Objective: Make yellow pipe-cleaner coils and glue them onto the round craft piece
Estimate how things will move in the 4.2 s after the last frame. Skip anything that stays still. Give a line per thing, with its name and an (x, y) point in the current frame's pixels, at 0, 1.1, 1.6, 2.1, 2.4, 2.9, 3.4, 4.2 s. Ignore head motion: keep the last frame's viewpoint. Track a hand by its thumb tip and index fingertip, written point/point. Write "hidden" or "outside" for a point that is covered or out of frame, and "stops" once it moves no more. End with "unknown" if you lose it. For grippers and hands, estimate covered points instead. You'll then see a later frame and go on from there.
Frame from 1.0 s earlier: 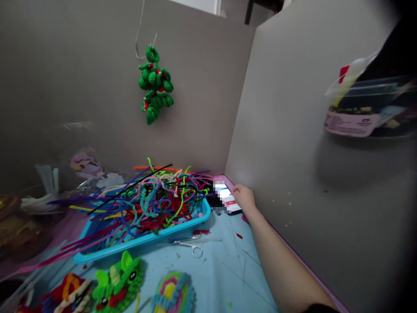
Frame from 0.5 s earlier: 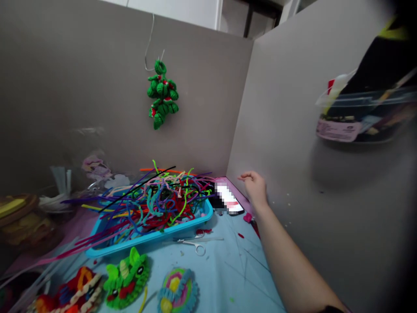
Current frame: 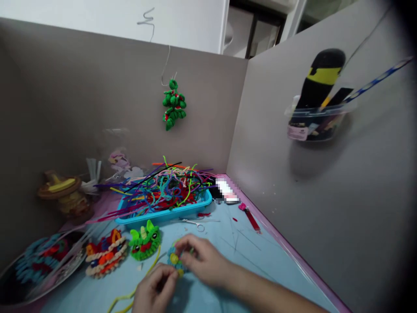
right hand: (183, 253)/(177, 248) (186, 267)/(182, 267) (187, 267)/(179, 268) (188, 270)/(179, 276) (190, 262)/(188, 268) (189, 266)/(190, 270) (182, 267)/(186, 266) (186, 266)/(189, 274)

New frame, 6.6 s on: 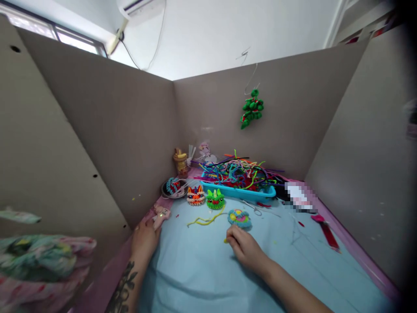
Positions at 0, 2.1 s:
small yellow pipe-cleaner coil: (226, 241) (240, 212)
pink hot glue gun: (158, 218) (262, 202)
left hand: (158, 227)/(153, 223) (238, 211)/(236, 217)
right hand: (230, 237)/(229, 243) (250, 214)/(248, 217)

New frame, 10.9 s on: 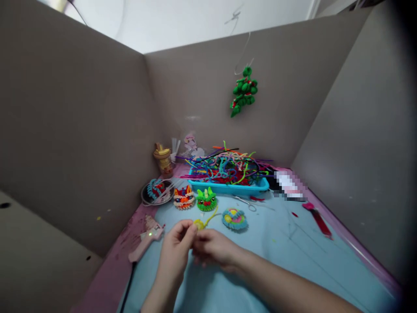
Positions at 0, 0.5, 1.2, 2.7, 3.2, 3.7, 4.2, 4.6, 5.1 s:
small yellow pipe-cleaner coil: (199, 225) (245, 210) (246, 216) (252, 212) (245, 217) stops
left hand: (199, 224)/(197, 229) (246, 208)/(245, 213) (245, 218)/(246, 222) (219, 198)/(216, 197) (233, 231)/(232, 204) (234, 228)/(231, 205) stops

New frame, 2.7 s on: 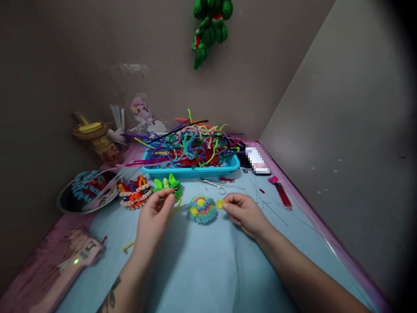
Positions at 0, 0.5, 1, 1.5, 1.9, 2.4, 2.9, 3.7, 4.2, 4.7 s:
small yellow pipe-cleaner coil: (220, 204) (212, 208) (211, 208) (209, 208) (209, 209) (209, 209) (207, 210) stops
left hand: (177, 195)/(175, 192) (198, 228)/(197, 195) (200, 224)/(196, 196) (200, 222)/(196, 196) (199, 222)/(196, 196) (199, 222)/(196, 196) (200, 222)/(197, 197) (198, 223)/(194, 196) stops
right hand: (221, 205)/(225, 207) (215, 210)/(216, 211) (213, 209)/(214, 210) (213, 208)/(213, 206) (212, 208)/(209, 208) (211, 209)/(210, 206) (210, 210)/(209, 211) (212, 209)/(207, 207) (211, 212)/(207, 210) (211, 211)/(206, 212)

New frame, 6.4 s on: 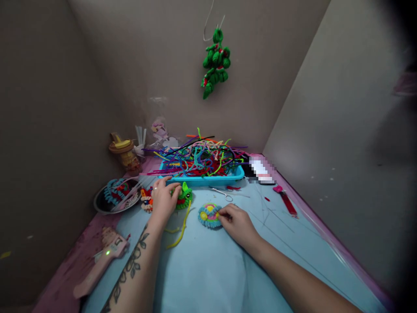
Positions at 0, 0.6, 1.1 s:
left hand: (179, 187)/(180, 186) (167, 188)/(169, 186) (183, 177)/(190, 181)

